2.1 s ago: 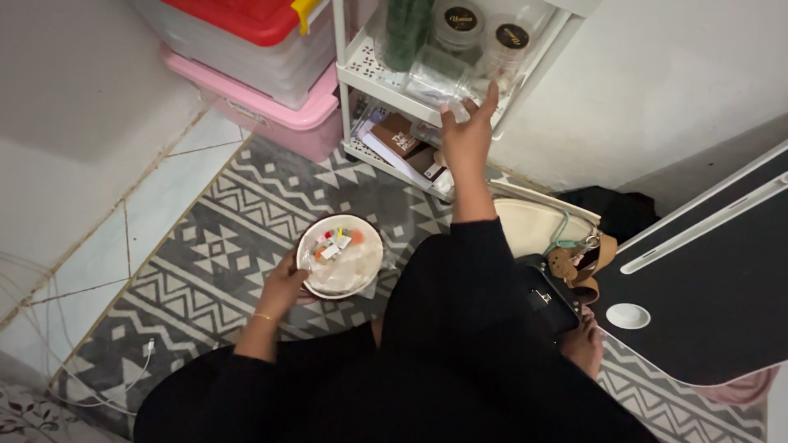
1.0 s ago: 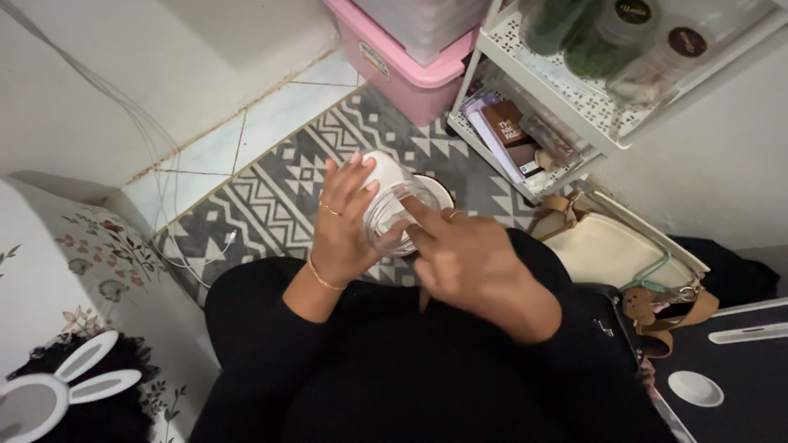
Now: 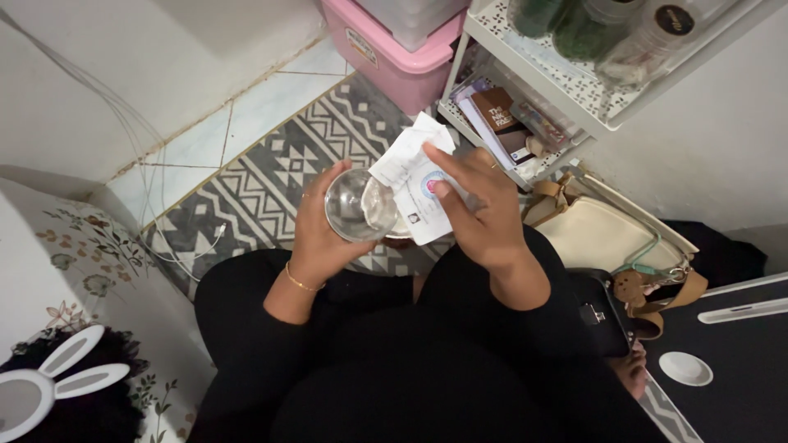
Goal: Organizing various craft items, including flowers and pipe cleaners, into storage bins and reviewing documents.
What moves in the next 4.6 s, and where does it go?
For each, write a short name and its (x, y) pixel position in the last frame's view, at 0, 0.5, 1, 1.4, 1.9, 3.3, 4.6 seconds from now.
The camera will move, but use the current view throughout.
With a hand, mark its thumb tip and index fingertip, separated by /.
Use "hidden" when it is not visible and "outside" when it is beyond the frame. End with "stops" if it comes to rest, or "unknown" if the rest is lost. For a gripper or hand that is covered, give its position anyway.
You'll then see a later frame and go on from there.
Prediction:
clear plastic jar: (358, 206) (379, 282) (395, 277) (387, 295) (331, 302) (307, 293) (305, 292)
white stamped receipt: (419, 176) (415, 175) (402, 168) (408, 204) (415, 186) (402, 196) (393, 195)
left hand: (381, 233)/(341, 162) (360, 336)/(395, 239) (379, 331)/(398, 210) (357, 349)/(390, 224) (305, 358)/(352, 233) (286, 344)/(329, 237) (283, 344)/(324, 239)
right hand: (437, 186)/(431, 146) (447, 198)/(426, 145) (406, 208)/(443, 136) (425, 187)/(434, 159) (475, 143)/(463, 150) (485, 154)/(472, 158) (478, 152)/(460, 154)

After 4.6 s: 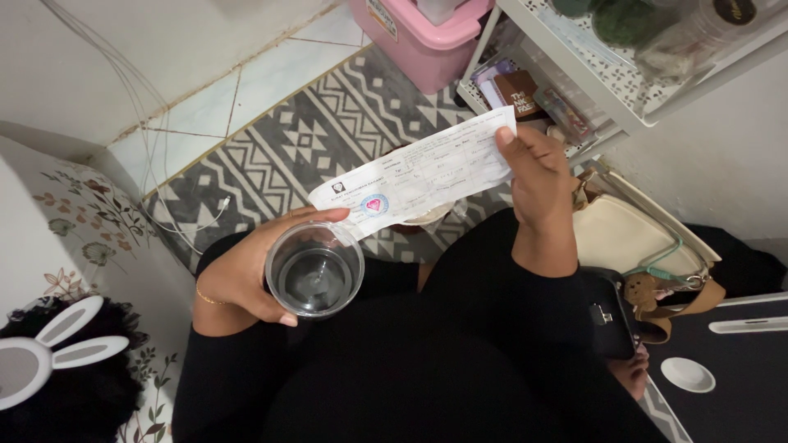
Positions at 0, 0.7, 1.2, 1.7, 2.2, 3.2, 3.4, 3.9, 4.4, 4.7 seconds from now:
clear plastic jar: (314, 268) (328, 269) (355, 278) (331, 267) (326, 285) (367, 287) (351, 278) (331, 268) (328, 265) (322, 258)
white stamped receipt: (416, 172) (418, 171) (373, 192) (375, 190) (377, 208) (438, 176) (446, 160) (444, 154) (440, 156) (435, 159)
left hand: (293, 321)/(339, 215) (308, 317)/(350, 210) (328, 328)/(379, 219) (305, 321)/(357, 205) (294, 334)/(360, 217) (334, 333)/(394, 213) (323, 327)/(373, 203) (300, 315)/(354, 196) (300, 314)/(349, 191) (294, 310)/(344, 187)
right hand: (507, 133)/(486, 134) (491, 133)/(483, 141) (379, 217)/(384, 170) (379, 230)/(379, 169) (404, 248)/(369, 201) (467, 160)/(477, 158) (493, 146)/(504, 133) (499, 139)/(508, 115) (496, 141)/(504, 118) (490, 145)/(496, 121)

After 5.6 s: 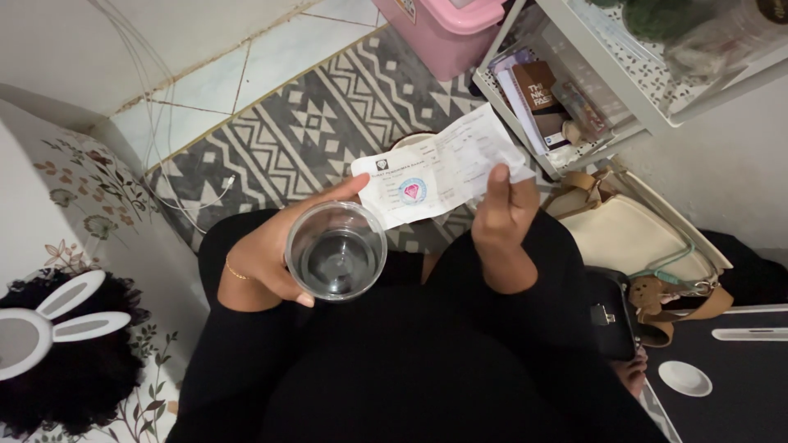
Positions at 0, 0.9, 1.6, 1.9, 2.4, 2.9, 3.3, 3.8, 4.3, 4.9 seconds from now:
clear plastic jar: (336, 251) (356, 253) (378, 199) (375, 176) (348, 155) (337, 152) (349, 148) (342, 154) (343, 143) (343, 143)
white stamped receipt: (441, 169) (403, 182) (416, 168) (421, 163) (428, 155) stops
brown book: (540, 97) (540, 97) (540, 97) (540, 97) (540, 97) (553, 68) (543, 92) stops
crumpled white tissue: hidden hidden hidden hidden hidden hidden (410, 173) (401, 191) (408, 172) (408, 172)
left hand: (303, 301)/(366, 187) (331, 302)/(369, 185) (369, 249)/(366, 153) (381, 222)/(352, 142) (360, 190)/(317, 131) (354, 182)/(309, 139) (359, 176)/(326, 132) (353, 175)/(318, 131) (348, 165)/(332, 131) (354, 167)/(348, 136)
right hand: (499, 167)/(492, 144) (429, 197)/(409, 184) (396, 188)/(406, 171) (401, 183)/(413, 175) (544, 159)/(547, 160) (555, 145)/(556, 145) (418, 194)/(412, 187) (402, 199)/(394, 196) (542, 155)/(543, 157) (507, 150)/(511, 144)

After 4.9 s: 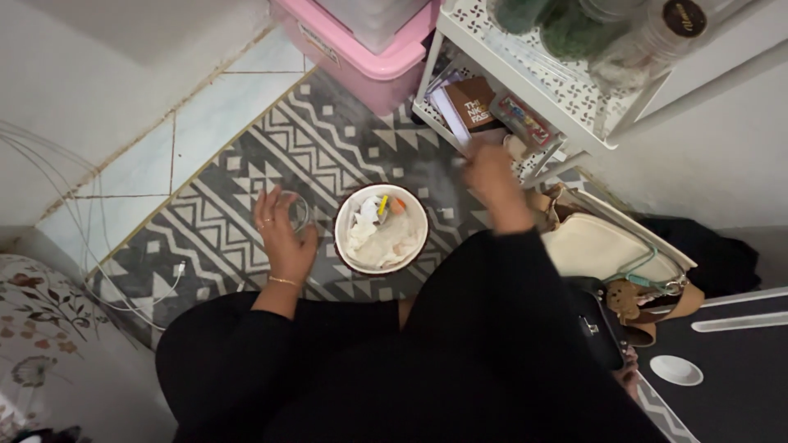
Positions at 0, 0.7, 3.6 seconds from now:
left hand: (308, 225)/(293, 197) (347, 93)/(339, 44) unknown
right hand: (461, 168)/(464, 161) (429, 57)/(428, 34) (364, 50)/(358, 42)

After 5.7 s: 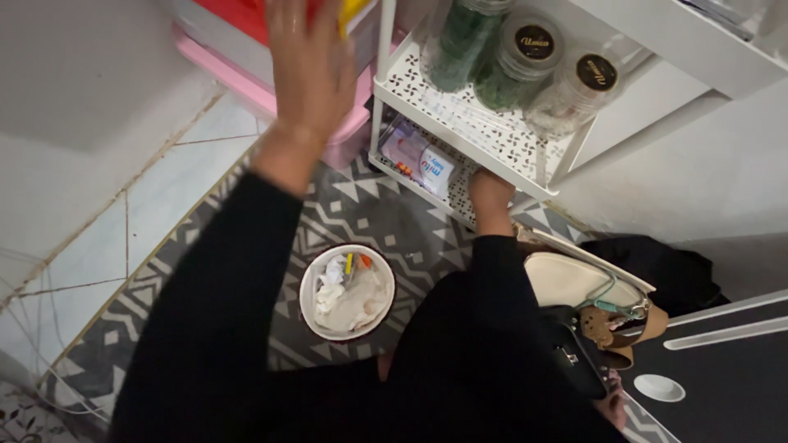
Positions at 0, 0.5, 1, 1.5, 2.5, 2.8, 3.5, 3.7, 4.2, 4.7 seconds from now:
brown book: hidden hidden hidden hidden hidden (420, 176) (427, 177) (425, 188) (430, 195) (430, 195)
purple baby wipes pack: (416, 158) (419, 183) (429, 180) (435, 185) (444, 195) hidden hidden hidden (439, 168) (439, 168)
right hand: (475, 167)/(480, 154) (539, 299)/(552, 282) (602, 401)/(614, 383) (599, 402)/(612, 383) (596, 403)/(612, 381) (605, 401)/(617, 384) (581, 373)/(595, 357) (442, 186)/(451, 175) (387, 203)/(390, 187) (383, 232)/(390, 230)

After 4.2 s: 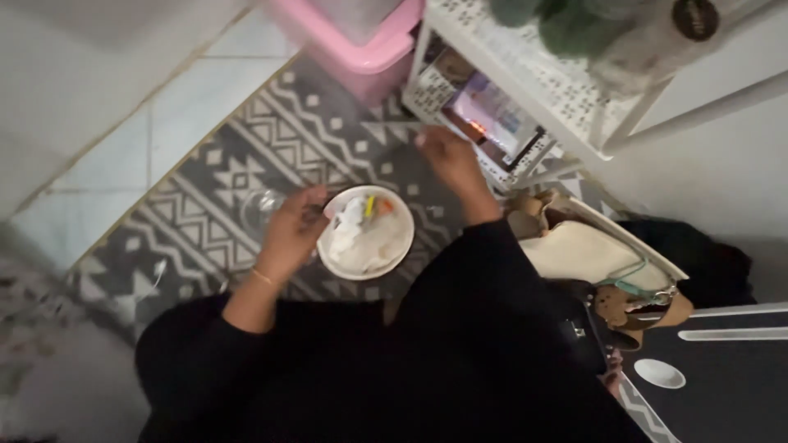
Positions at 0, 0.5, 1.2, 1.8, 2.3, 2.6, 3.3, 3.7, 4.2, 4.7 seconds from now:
small round waste bin: (366, 231) (366, 231) (363, 224) (358, 233) (319, 243) (282, 272) stops
left hand: (333, 220)/(326, 193) (319, 256)/(284, 228) (339, 241)/(322, 234) (350, 251)/(337, 235) (339, 261)/(333, 254) (290, 250)/(282, 227) (166, 396)/(132, 365) outside outside outside
right hand: (421, 147)/(426, 130) (408, 179)/(414, 178) (417, 170)/(417, 170) (371, 213)/(376, 198) (369, 223)/(369, 216) (364, 230)/(363, 223) (174, 329)/(174, 312) outside outside outside

